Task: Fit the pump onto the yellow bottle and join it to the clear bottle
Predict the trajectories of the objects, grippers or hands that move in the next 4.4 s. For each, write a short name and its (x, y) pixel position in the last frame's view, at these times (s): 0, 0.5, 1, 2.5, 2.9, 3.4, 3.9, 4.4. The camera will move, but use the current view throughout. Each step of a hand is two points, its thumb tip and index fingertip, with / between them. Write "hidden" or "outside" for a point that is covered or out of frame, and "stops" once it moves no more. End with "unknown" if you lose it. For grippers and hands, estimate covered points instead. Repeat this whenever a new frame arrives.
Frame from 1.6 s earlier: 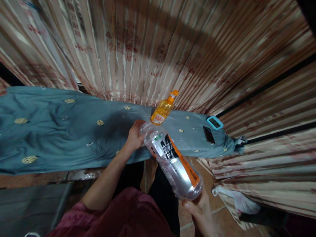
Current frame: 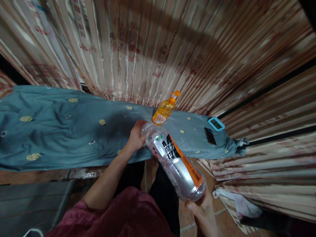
right hand: (179, 199)/(186, 171) (181, 200)/(184, 176) (181, 197)/(186, 173) (185, 197)/(190, 177) (185, 196)/(190, 175) (184, 195)/(189, 168) (182, 194)/(188, 171) (182, 192)/(186, 177)

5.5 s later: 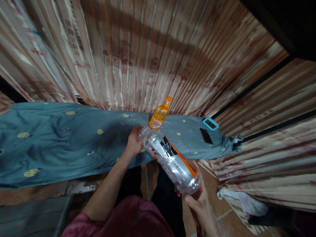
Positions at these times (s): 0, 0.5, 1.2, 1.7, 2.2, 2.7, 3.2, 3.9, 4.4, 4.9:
large clear plastic bottle with silver and orange label: (171, 161) (172, 161) (174, 160) (175, 160) stops
right hand: (180, 195)/(186, 164) (182, 193)/(186, 164) (184, 189)/(187, 165) (185, 188)/(190, 168) (185, 189)/(192, 163) (185, 188)/(193, 163) (185, 190)/(192, 164) stops

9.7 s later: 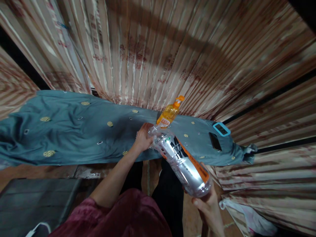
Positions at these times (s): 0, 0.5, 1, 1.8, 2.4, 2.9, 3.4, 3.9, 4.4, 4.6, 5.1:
right hand: (191, 195)/(197, 167) (189, 193)/(196, 164) (190, 191)/(192, 165) (189, 192)/(193, 166) (189, 192)/(194, 165) (190, 192)/(197, 166) (190, 192)/(194, 169) (187, 196)/(192, 170) (186, 197)/(192, 173) (186, 197)/(189, 173) (186, 193)/(190, 171)

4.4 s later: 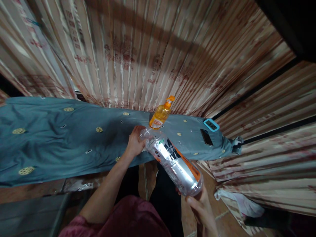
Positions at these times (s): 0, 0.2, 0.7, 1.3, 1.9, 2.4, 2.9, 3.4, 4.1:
right hand: (183, 197)/(187, 172) (183, 197)/(185, 172) (182, 194)/(185, 170) (183, 196)/(185, 171) (185, 193)/(187, 174) (185, 193)/(188, 172) (185, 194)/(189, 168) (186, 194)/(190, 168) (185, 194)/(192, 167)

